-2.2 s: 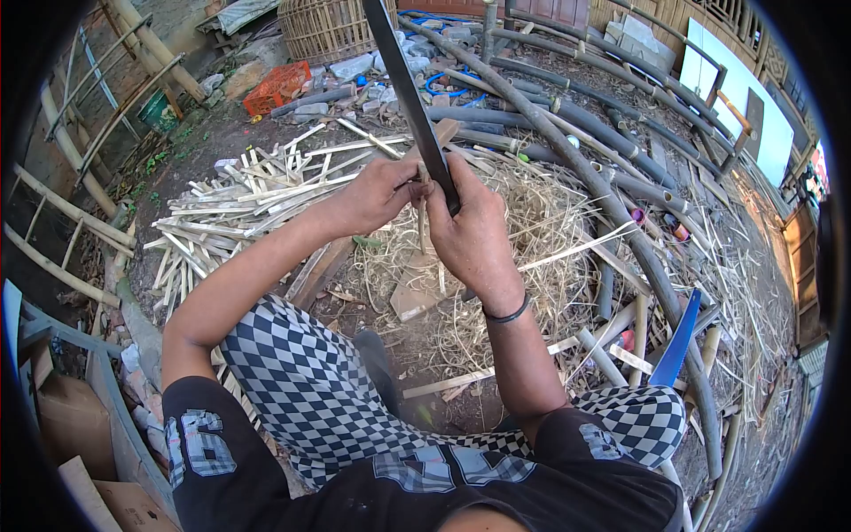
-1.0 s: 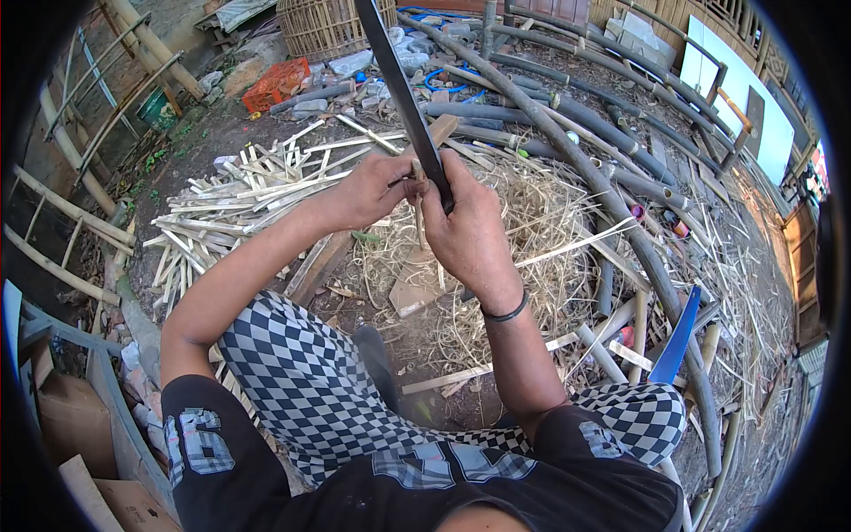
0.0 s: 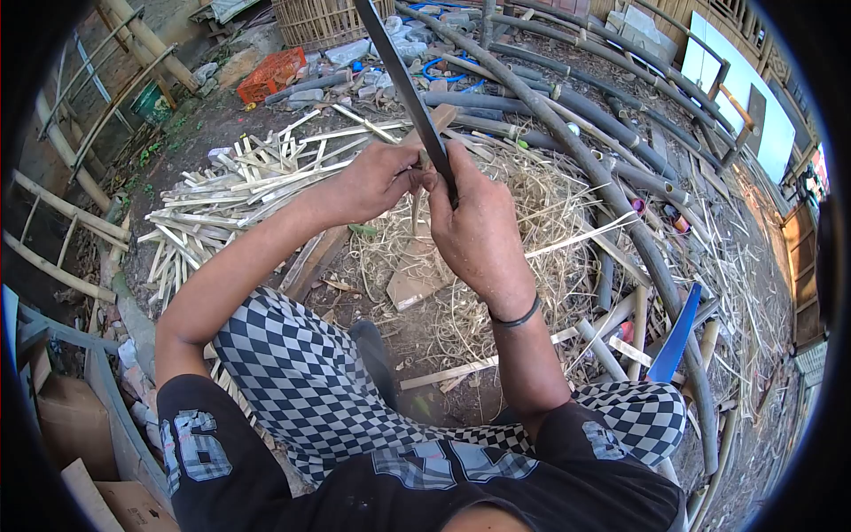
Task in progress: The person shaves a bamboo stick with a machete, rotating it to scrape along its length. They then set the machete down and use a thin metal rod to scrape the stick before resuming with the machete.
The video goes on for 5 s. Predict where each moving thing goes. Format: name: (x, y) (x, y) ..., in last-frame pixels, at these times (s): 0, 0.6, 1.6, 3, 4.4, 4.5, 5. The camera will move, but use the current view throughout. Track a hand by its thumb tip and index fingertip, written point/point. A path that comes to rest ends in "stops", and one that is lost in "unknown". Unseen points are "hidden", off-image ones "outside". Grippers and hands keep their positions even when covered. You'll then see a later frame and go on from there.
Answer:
black-bladed machete: (420, 117) (427, 115) (447, 120) (455, 113) (416, 132) (421, 135) (418, 146)
bamboo stick: (416, 197) (420, 193) (432, 182) (425, 169) (414, 148) (414, 149) (408, 152)
left hand: (417, 175)/(419, 166) (429, 159)/(422, 157) (441, 166)/(441, 157) (446, 135)/(438, 130) (397, 116)/(389, 106) (396, 118)/(388, 109) (391, 123)/(391, 111)
right hand: (440, 177)/(442, 159) (444, 166)/(444, 148) (458, 166)/(454, 139) (454, 139)/(443, 119) (429, 161)/(408, 130) (425, 158)/(412, 136) (419, 162)/(406, 141)

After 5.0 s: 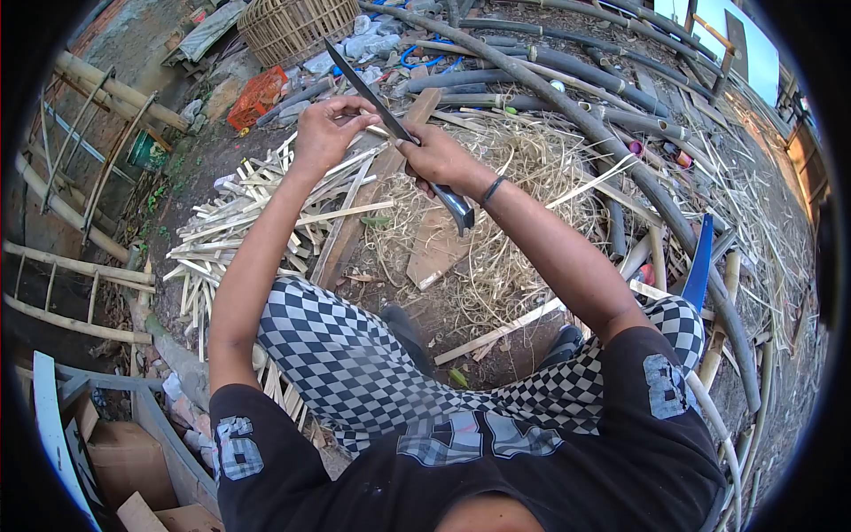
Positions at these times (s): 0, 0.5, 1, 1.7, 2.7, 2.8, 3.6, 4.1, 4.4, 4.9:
black-bladed machete: (400, 130) (385, 120) (399, 156) (386, 141) (382, 163) (379, 153) (397, 165) (401, 166) (415, 187) (394, 167)
bamboo stick: (394, 138) (380, 131) (383, 157) (380, 155) (369, 162) (369, 155) (377, 165) (380, 171) (381, 175) (370, 169)
left hand: (373, 117)/(370, 106) (364, 98)/(351, 87) (359, 106)/(344, 101) (358, 114)/(345, 103) (334, 118)/(325, 110) (336, 121)/(326, 113) (345, 116)/(329, 113) (352, 117)/(334, 117) (358, 122)/(341, 120) (338, 121)/(317, 117)
right hand: (404, 144)/(390, 129) (391, 127)/(391, 114) (399, 157)/(402, 152) (386, 155)/(388, 160) (382, 170)/(387, 174) (384, 156)/(387, 162) (393, 165)/(398, 171) (401, 173)/(407, 182) (413, 191)/(420, 199) (391, 170)/(399, 178)

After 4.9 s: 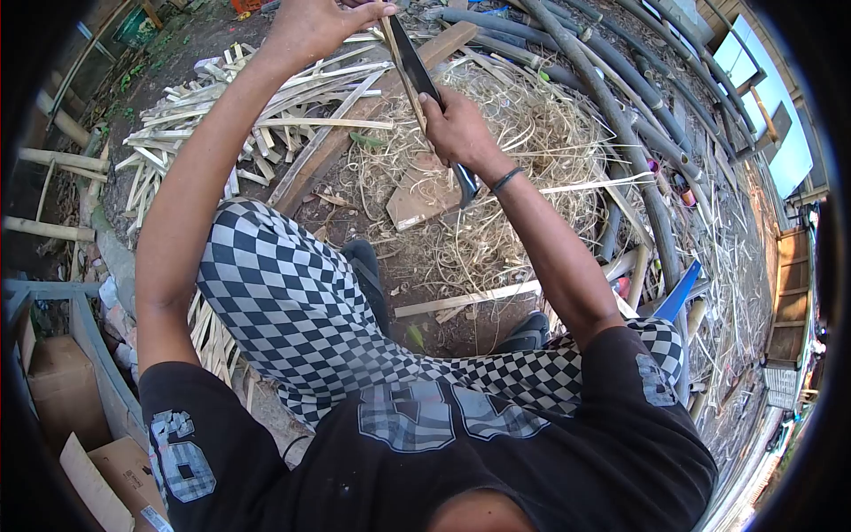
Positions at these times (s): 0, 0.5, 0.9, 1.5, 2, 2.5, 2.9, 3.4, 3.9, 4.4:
black-bladed machete: (425, 88) (424, 111) (427, 120) (432, 108) (431, 110) (434, 123) (433, 125) (460, 175) (466, 173) (458, 130)
left hand: (387, 7)/outside (376, 8)/outside (379, 3)/outside (408, 5)/outside (404, 5)/outside (402, 7)/outside (394, 6)/outside (362, 14)/(349, 3) (357, 10)/outside (381, 9)/outside
right hand: (423, 91)/(426, 103) (422, 120)/(423, 125) (429, 125)/(430, 135) (430, 117)/(430, 118) (430, 121)/(429, 123) (435, 137)/(437, 141) (438, 135)/(439, 138) (462, 183)/(472, 185) (468, 179)/(471, 195) (461, 139)/(460, 158)

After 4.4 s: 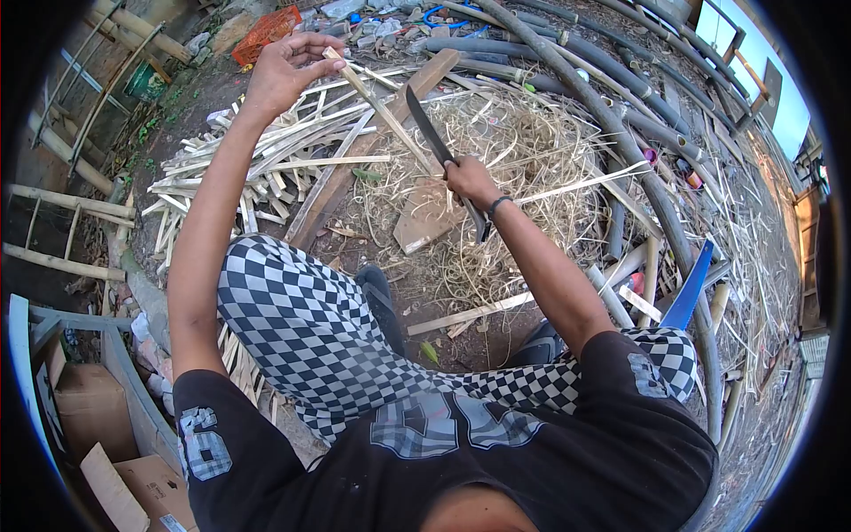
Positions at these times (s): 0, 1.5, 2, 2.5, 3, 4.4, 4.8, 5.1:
black-bladed machete: (443, 153) (394, 110) (392, 132) (382, 119) (400, 140) (441, 178) (418, 113) (424, 110)
bamboo stick: (383, 112) (373, 116) (360, 115) (357, 108) (366, 116) (367, 116) (368, 115) (375, 105)
left hand: (340, 61)/(338, 42) (344, 59)/(326, 60) (323, 62)/(309, 65) (311, 56)/(297, 63) (320, 54)/(306, 59) (327, 59)/(317, 58) (333, 49)/(329, 42) (337, 45)/(344, 32)
right hand: (446, 161)/(449, 179) (391, 122)/(401, 126) (396, 139)/(406, 142) (390, 132)/(396, 132) (402, 146)/(409, 148) (450, 192)/(455, 191) (421, 121)/(427, 128) (429, 121)/(432, 136)

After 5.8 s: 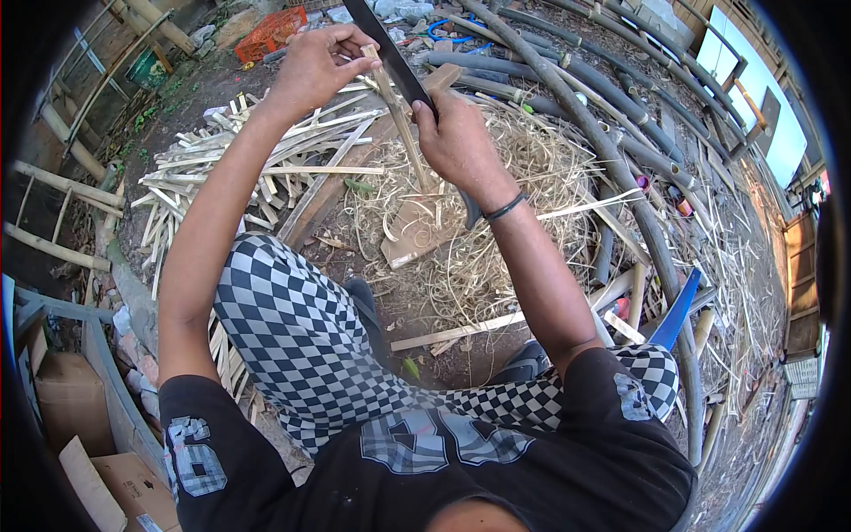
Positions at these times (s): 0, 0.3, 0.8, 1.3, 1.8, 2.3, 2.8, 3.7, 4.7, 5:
black-bladed machete: (412, 90) (400, 110) (395, 107) (394, 129) (397, 139) (401, 137) (410, 142) (434, 197) (405, 126) (407, 164)
bamboo stick: (399, 120) (385, 109) (381, 107) (369, 107) (364, 113) (373, 122) (382, 125) (379, 125) (388, 110) (387, 133)
left hand: (368, 59)/(367, 44) (357, 61)/(345, 53) (368, 65)/(356, 56) (348, 62)/(336, 57) (335, 68)/(322, 63) (337, 70)/(322, 62) (352, 67)/(341, 61) (353, 64)/(339, 63) (379, 71)/(374, 72) (362, 73)/(354, 99)
right hand: (419, 100)/(425, 108) (405, 119)/(414, 123) (399, 125)/(407, 130) (405, 145)/(413, 147) (408, 153)/(415, 153) (408, 148)/(416, 150) (414, 151)/(420, 153) (439, 212)/(445, 207) (412, 141)/(413, 144) (415, 175)/(419, 175)

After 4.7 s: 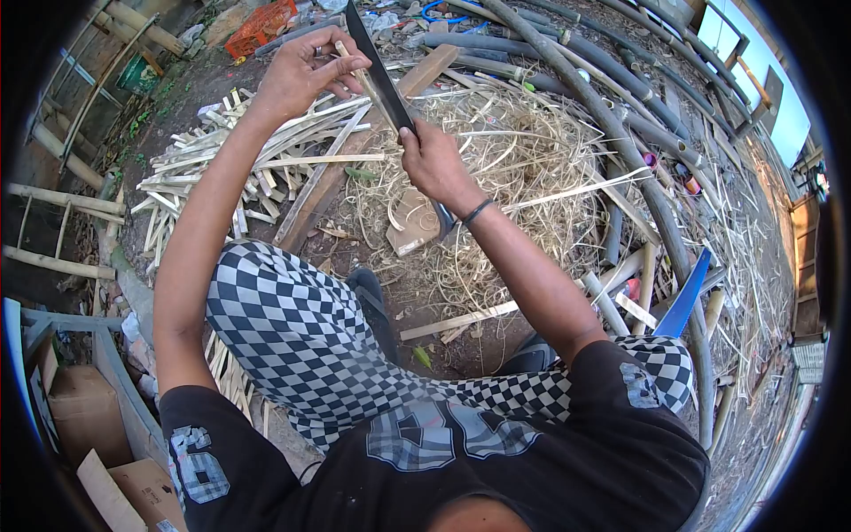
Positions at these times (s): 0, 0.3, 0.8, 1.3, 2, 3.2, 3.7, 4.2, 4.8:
black-bladed machete: (398, 112) (404, 150) (389, 147) (414, 161) (388, 143) (427, 165) (432, 172) (422, 161) (422, 166)
bamboo stick: (376, 96) (377, 121) (407, 143) (412, 143) (418, 143) (385, 128) (380, 126) (390, 139) (407, 144)
left hand: (363, 55)/(359, 57) (346, 59)/(340, 88) (354, 85)/(340, 129) (368, 85)/(348, 123) (376, 88)/(352, 127) (334, 56)/(324, 93) (331, 61)/(319, 92) (361, 104)/(328, 127) (381, 117)/(343, 138)
right hand: (406, 127)/(408, 129) (413, 162)/(418, 161) (405, 173)/(406, 172) (419, 187)/(414, 179) (413, 179)/(411, 171) (430, 185)/(429, 179) (438, 199)/(437, 187) (436, 185)/(433, 177) (443, 191)/(438, 180)

